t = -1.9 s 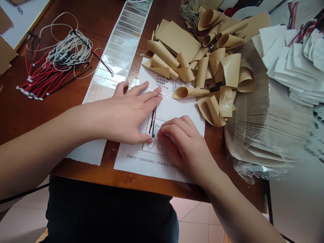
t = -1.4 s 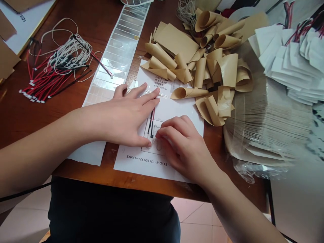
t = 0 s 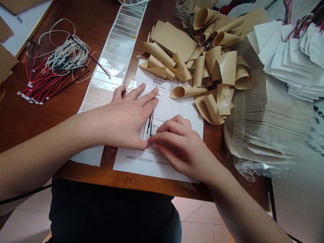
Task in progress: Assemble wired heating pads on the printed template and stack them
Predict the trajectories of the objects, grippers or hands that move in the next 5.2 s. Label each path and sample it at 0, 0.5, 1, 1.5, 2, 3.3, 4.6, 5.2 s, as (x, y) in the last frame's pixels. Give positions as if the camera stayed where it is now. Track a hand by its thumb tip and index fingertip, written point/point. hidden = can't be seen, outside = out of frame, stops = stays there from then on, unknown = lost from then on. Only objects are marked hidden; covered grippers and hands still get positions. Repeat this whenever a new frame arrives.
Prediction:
right hand: (157, 142)/(150, 146) (156, 142)/(155, 147) (156, 142)/(154, 147) (156, 143)/(155, 148) (157, 141)/(153, 145) (159, 133)/(153, 138) (158, 131)/(155, 133) (157, 127)/(156, 132)

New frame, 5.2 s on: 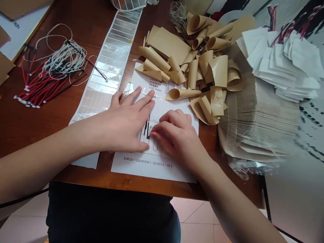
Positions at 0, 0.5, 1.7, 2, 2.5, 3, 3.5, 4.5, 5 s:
right hand: (153, 129)/(153, 134) (152, 129)/(154, 135) (152, 130)/(152, 133) (159, 132)/(151, 135) (158, 140)/(149, 147) (156, 142)/(154, 150) (155, 144)/(153, 153) (162, 142)/(162, 154) (162, 143)/(160, 154)

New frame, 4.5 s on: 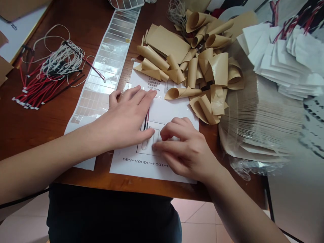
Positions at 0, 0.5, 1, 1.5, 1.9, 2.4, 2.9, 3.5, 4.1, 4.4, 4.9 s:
small silver foil sticker: hidden hidden hidden hidden hidden hidden hidden (77, 118) (82, 121) (82, 121) (85, 119)
left hand: (152, 127)/(155, 94) (153, 130)/(155, 94) (155, 130)/(154, 91) (159, 118)/(158, 92) (145, 95)/(146, 85) (89, 156)/(98, 141) (84, 142)/(66, 116) (87, 132)/(67, 102) (85, 131)/(75, 107) (85, 133)/(75, 107) (90, 138)/(87, 115)
right hand: (161, 143)/(161, 154) (161, 143)/(159, 154) (172, 131)/(160, 135) (175, 123)/(162, 122) (169, 123)/(156, 114) (158, 137)/(142, 129) (160, 128)/(153, 126) (88, 125)/(83, 124) (86, 123)/(88, 125) (88, 122)/(89, 125) (90, 118)/(89, 118)

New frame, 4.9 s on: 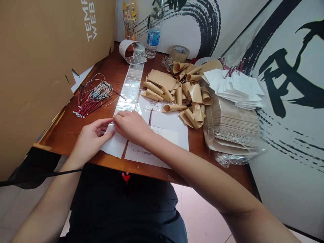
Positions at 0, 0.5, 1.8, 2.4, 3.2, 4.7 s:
small silver foil sticker: (113, 122) (136, 114) (149, 130) stops
left hand: (117, 131)/(115, 120) (116, 129)/(116, 119) (146, 134)/(147, 128) (145, 134)/(147, 127) (145, 130)/(146, 133) (146, 131)/(148, 127)
right hand: (117, 121)/(115, 123) (140, 115)/(137, 117) (154, 134)/(149, 132) (151, 134)/(147, 130) (153, 134)/(149, 130) (153, 132)/(150, 130)

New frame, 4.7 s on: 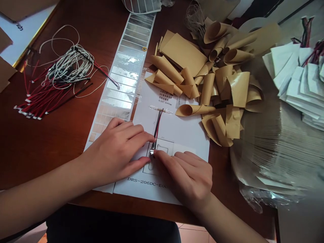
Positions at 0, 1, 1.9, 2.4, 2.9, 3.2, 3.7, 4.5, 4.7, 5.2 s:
left hand: (149, 153)/(153, 143) (149, 152)/(149, 147) (147, 152)/(147, 155) (146, 150)/(149, 153) (148, 153)/(147, 156) (147, 152)/(150, 155) (147, 150)/(149, 152) (147, 153)/(145, 156) (146, 152)/(144, 155) (154, 171)/(189, 147)
right hand: (161, 157)/(155, 151) (160, 158)/(153, 151) (159, 158)/(153, 152) (153, 163)/(152, 159) (163, 164)/(159, 172) (216, 136)/(195, 152) (277, 123)/(255, 137) (312, 122)/(245, 143) (323, 122)/(247, 145) unknown

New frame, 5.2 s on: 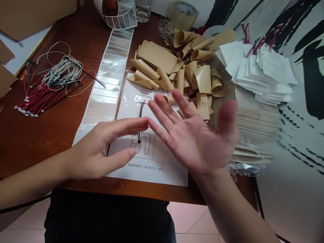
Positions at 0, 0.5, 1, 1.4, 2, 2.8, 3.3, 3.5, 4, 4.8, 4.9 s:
left hand: (132, 145)/(154, 120) (140, 147)/(145, 140) (130, 124)/(133, 117) (129, 124)/(134, 119) (128, 123)/(133, 119) (128, 124)/(134, 120) (130, 126)/(134, 120) (130, 126)/(134, 121) (129, 125)/(134, 120) (134, 121)/(142, 111) (136, 116)/(141, 111)
right hand: (232, 93)/(162, 88) (215, 131)/(132, 132) (143, 150)/(135, 151) (139, 150)/(134, 150) (146, 142)/(135, 142) (137, 153)/(137, 155) (147, 143)/(139, 146) (143, 141)/(136, 144) (140, 143)/(135, 144) (163, 131)/(149, 140) (172, 125)/(154, 136)

